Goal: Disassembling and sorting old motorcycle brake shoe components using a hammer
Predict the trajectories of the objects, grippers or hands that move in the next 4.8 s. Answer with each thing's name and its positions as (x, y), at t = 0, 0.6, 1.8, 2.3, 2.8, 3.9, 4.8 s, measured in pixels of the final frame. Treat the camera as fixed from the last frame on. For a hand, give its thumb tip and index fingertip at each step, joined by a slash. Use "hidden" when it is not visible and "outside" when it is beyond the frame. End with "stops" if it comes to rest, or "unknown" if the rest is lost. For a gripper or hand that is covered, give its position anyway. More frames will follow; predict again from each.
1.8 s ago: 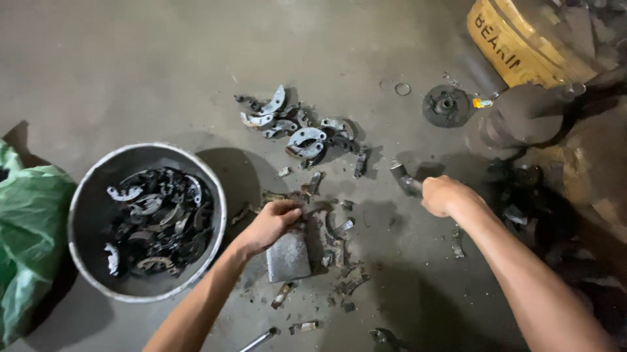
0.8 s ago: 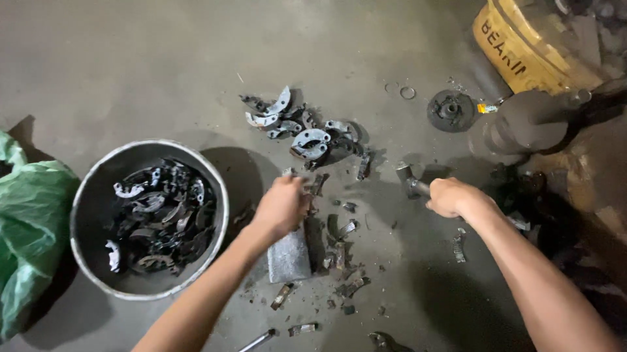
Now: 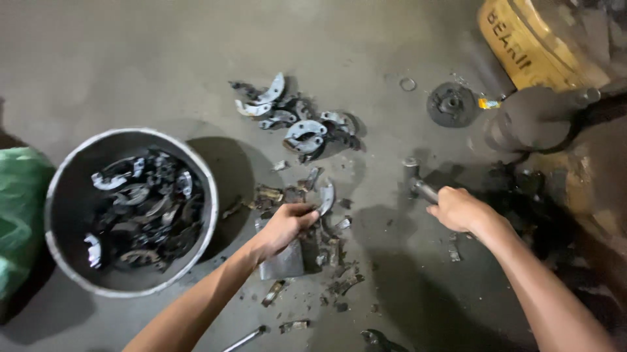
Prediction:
steel hammer: (417, 183) (379, 211) (307, 232) (320, 226) (325, 234) (316, 242) (308, 245)
grey curved brake shoe: (326, 198) (285, 236) (282, 243) stops
left hand: (318, 217)/(321, 217) (288, 261)/(279, 248) (291, 260)/(282, 253) (291, 262)/(282, 253) (291, 261)/(281, 252) (291, 262)/(281, 254) (288, 266)/(281, 258)
right hand: (431, 213)/(445, 215) (377, 238)/(382, 241) (305, 269)/(315, 266) (310, 257)/(320, 261) (304, 259)/(311, 265) (316, 272)/(326, 260) (308, 274)/(318, 258)

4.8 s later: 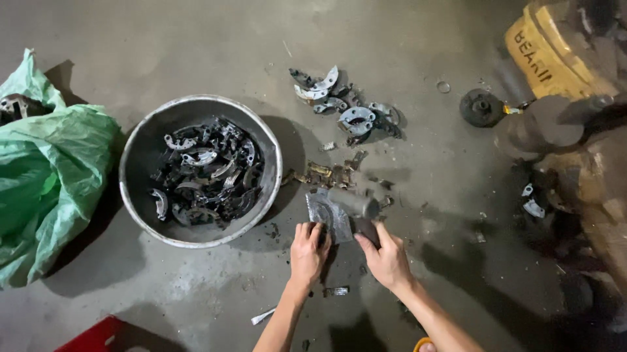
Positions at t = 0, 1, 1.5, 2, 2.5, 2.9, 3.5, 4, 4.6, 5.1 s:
steel hammer: (357, 210) (458, 172) (428, 170) (437, 174) (449, 171) (447, 171) (444, 171) (445, 173) (442, 173) (436, 171)
grey curved brake shoe: (322, 215) (287, 177) hidden hidden hidden hidden hidden hidden hidden hidden
brake shoe with brown lining: (358, 113) (358, 113) (352, 117) (352, 171) (229, 156) (200, 160) (158, 166) stops
blue-grey brake shoe with holes: hidden hidden hidden (364, 114) (364, 114) (364, 114) (353, 112) (324, 123) (196, 133) (196, 133)
rust-stained silver brake shoe: (310, 94) (310, 94) (310, 94) (310, 94) (310, 94) (310, 94) (310, 94) (310, 94) (310, 94) (312, 131)
left hand: (330, 235)/(324, 227) (288, 209)/(290, 182) (344, 141)/(346, 131) (338, 171)/(340, 165) (216, 163)/(218, 156) (159, 155)/(151, 137) (347, 127)/(342, 109) (305, 122)/(309, 109) (278, 118)/(285, 95) (305, 120)/(302, 100)
right hand: (357, 234)/(365, 223) (466, 191)/(478, 202) (450, 188)/(452, 194) (460, 187)/(461, 193) (462, 190)/(468, 198) (458, 189)/(465, 198) (460, 194)/(471, 190) (460, 195)/(471, 202) (459, 192)/(468, 198) (455, 191)/(464, 194)

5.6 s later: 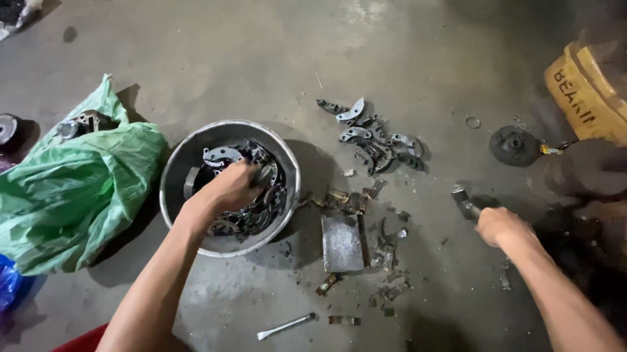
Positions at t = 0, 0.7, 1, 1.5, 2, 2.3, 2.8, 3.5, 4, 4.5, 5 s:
steel hammer: (466, 205) (472, 202) (467, 205) (474, 205) (473, 206) (471, 203) (472, 205) (466, 208) (368, 222) (350, 227) (365, 224)
rust-stained silver brake shoe: (261, 177) (237, 220) stops
dark grey brake shoe: (365, 158) (361, 153) (354, 152) (285, 154) (256, 222) hidden hidden hidden hidden hidden hidden
worn dark brake shoe: hidden hidden hidden (362, 151) (362, 151) (362, 151) (368, 155) (348, 221) (350, 232) (342, 233) (345, 235)
left hand: (255, 194)/(255, 185) (362, 180)/(352, 170) (357, 172)/(350, 173) (274, 167)/(280, 159) (248, 233)/(251, 226) (314, 190)/(311, 185) (351, 165)/(357, 149) (342, 244)/(336, 221) (343, 240)/(336, 237) (343, 241)/(335, 240) (340, 241)/(331, 239)
right hand: (484, 228)/(491, 232) (485, 225)/(497, 230) (484, 227)/(495, 232) (485, 227)/(495, 235) (484, 230)/(498, 235) (486, 229)/(496, 234) (487, 227)/(499, 230) (463, 245)/(475, 249) (368, 250)/(378, 235) (363, 256)/(374, 253) (368, 258)/(380, 252)

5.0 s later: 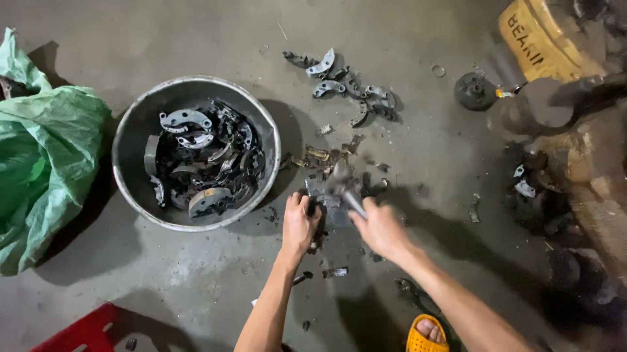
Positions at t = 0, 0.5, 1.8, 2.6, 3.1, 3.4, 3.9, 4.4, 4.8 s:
steel hammer: (345, 186) (349, 182) (366, 200) (374, 204) (407, 196) (392, 200) (378, 194) (422, 179) (425, 184)
rectangular metal block: (329, 203) (329, 203) (329, 203) (329, 203) (329, 203) (333, 200) (325, 202) (311, 202) (308, 203)
worn dark brake shoe: (323, 200) (326, 198) (326, 190) (327, 188) (367, 189) (353, 187) stops
left hand: (318, 208)/(309, 207) (318, 210)/(309, 211) (325, 218)/(318, 206) (329, 213)/(322, 212) (357, 210)/(346, 212) (351, 235)/(325, 182) (331, 238)/(329, 176) (328, 234)/(317, 183) (338, 197)/(338, 184)
right hand: (352, 219)/(362, 211) (354, 215)/(362, 214) (371, 232)/(375, 236) (355, 220)/(368, 228) (405, 229)/(409, 239) (396, 234)/(400, 239) (382, 227)/(386, 229) (420, 210)/(423, 217) (417, 213)/(431, 211)

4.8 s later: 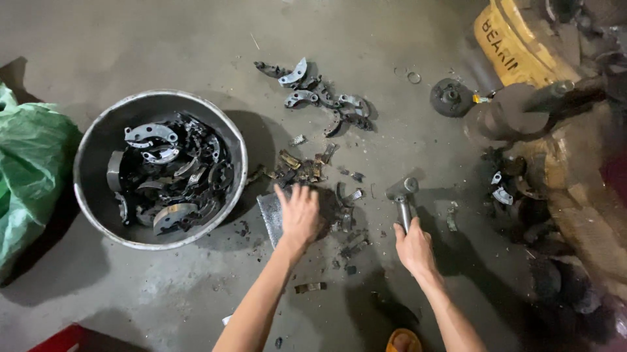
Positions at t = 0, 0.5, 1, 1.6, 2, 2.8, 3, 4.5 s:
steel hammer: (403, 197) (401, 198) (399, 191) (381, 202) (368, 204) (365, 204) (362, 200) (347, 189)
flat steel chisel: (233, 317) (249, 310) (270, 215) (307, 177) (307, 176) (316, 176) stops
left hand: (316, 210)/(315, 197) (279, 274)/(286, 255) (279, 227)/(282, 216) (307, 198)/(312, 191) (311, 199)/(317, 186) (312, 199)/(318, 188) (314, 205)/(324, 188) (309, 198)/(311, 193)
right hand: (395, 227)/(409, 223) (396, 230)/(404, 233) (400, 223)/(399, 227) (375, 232)/(378, 206) (365, 234)/(365, 223) (364, 235)/(364, 213) (365, 229)/(367, 197) (352, 212)/(350, 195)

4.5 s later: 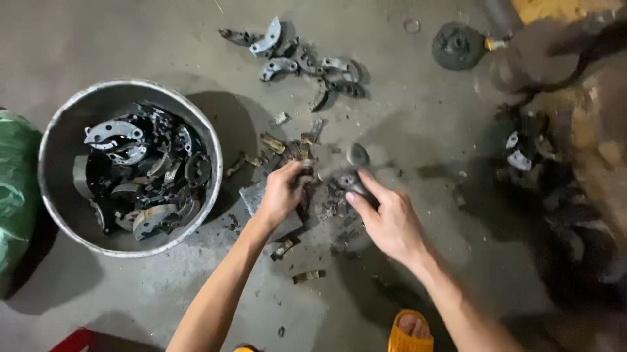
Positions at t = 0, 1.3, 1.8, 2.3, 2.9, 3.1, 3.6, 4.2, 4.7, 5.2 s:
steel hammer: (347, 171) (351, 149) (329, 164) (357, 174) (365, 190) (365, 193) (364, 191) (356, 193) (364, 191) (373, 192)
flat steel chisel: (303, 170) (313, 171) (307, 174) (289, 172) (316, 186) (309, 184) (321, 186) (320, 187) (307, 186) (326, 190)
left hand: (308, 179)/(310, 174) (308, 182)/(315, 174) (306, 187)/(310, 178) (302, 182)/(299, 181) (316, 192)/(317, 194) (313, 190)/(314, 191) (317, 199)/(324, 196) (317, 200)/(324, 196) (310, 193)/(309, 195) (311, 200)/(319, 199)
right hand: (352, 198)/(351, 177) (351, 177)/(345, 156) (338, 187)/(336, 166) (360, 200)/(363, 178) (371, 219)/(373, 193) (370, 223)/(370, 194) (369, 221)/(365, 204) (369, 210)/(370, 200) (367, 218)/(371, 196) (370, 218)/(375, 197)

